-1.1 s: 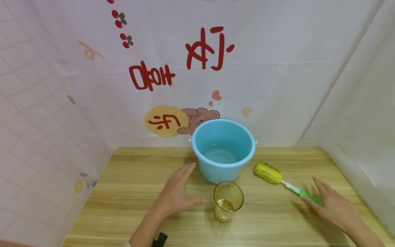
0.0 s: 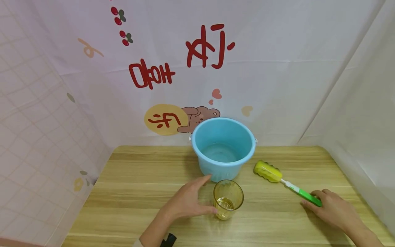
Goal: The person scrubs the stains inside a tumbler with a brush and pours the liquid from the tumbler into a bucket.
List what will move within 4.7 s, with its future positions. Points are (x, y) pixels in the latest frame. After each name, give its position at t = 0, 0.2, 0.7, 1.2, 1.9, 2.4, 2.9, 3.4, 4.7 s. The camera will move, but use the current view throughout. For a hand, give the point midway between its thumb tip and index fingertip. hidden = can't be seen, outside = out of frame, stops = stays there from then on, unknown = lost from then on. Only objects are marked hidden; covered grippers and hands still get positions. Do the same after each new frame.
yellow sponge brush with green and white handle: (287, 184) (287, 184) (287, 184) (288, 182) (288, 181) (287, 181) (291, 182) (297, 181) (307, 165)
left hand: (215, 193) (219, 195) (227, 199) (232, 202) stops
right hand: (309, 200) (310, 202) (313, 204) (314, 198) (313, 198) (313, 199) (318, 200) (325, 198) (336, 189)

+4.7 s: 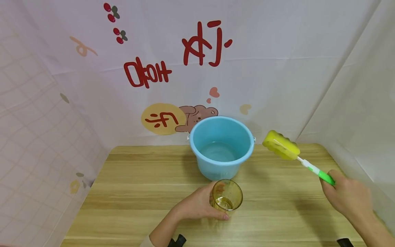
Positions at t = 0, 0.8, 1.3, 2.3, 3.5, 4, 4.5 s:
yellow sponge brush with green and white handle: (305, 163) (299, 165) (294, 170) (275, 179) (257, 179) (247, 181) (241, 182)
right hand: (334, 186) (334, 183) (334, 184) (314, 178) (290, 167) (281, 166) (266, 165)

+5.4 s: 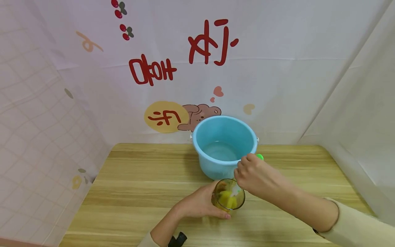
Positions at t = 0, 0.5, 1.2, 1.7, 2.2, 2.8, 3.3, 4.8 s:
right hand: (254, 172) (241, 174) (247, 167) (257, 169) (261, 176) (249, 176) (247, 169) (266, 174)

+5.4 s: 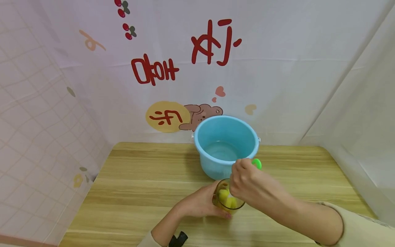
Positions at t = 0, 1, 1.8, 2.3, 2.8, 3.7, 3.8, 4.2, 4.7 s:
yellow sponge brush with green and white handle: (233, 193) (231, 179) (240, 183) (243, 190) (235, 193) (228, 176) (230, 176) (238, 177) (244, 183)
right hand: (251, 174) (248, 159) (265, 165) (271, 172) (257, 173) (243, 153) (246, 152) (257, 155) (271, 163)

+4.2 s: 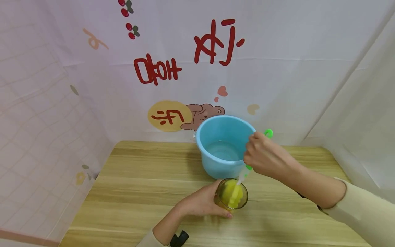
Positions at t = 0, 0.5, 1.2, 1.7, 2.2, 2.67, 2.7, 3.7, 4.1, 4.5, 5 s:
yellow sponge brush with green and white handle: (242, 176) (249, 182) (246, 186) (240, 186) (237, 176) (244, 172) (244, 172) (255, 181) (247, 179) (245, 172) (251, 169)
right hand: (260, 154) (275, 162) (271, 164) (263, 160) (253, 149) (262, 148) (263, 148) (284, 160) (271, 155) (266, 147) (275, 145)

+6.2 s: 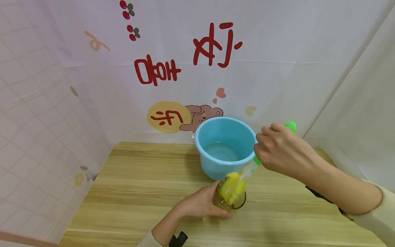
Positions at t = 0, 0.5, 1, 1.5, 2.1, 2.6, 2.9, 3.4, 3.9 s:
yellow sponge brush with green and white handle: (247, 170) (264, 169) (275, 174) (279, 176) (286, 179) (290, 182) (293, 181) (298, 182) (300, 181)
right hand: (277, 149) (297, 155) (308, 166) (305, 169) (313, 177) (314, 183) (317, 186) (324, 191) (327, 192)

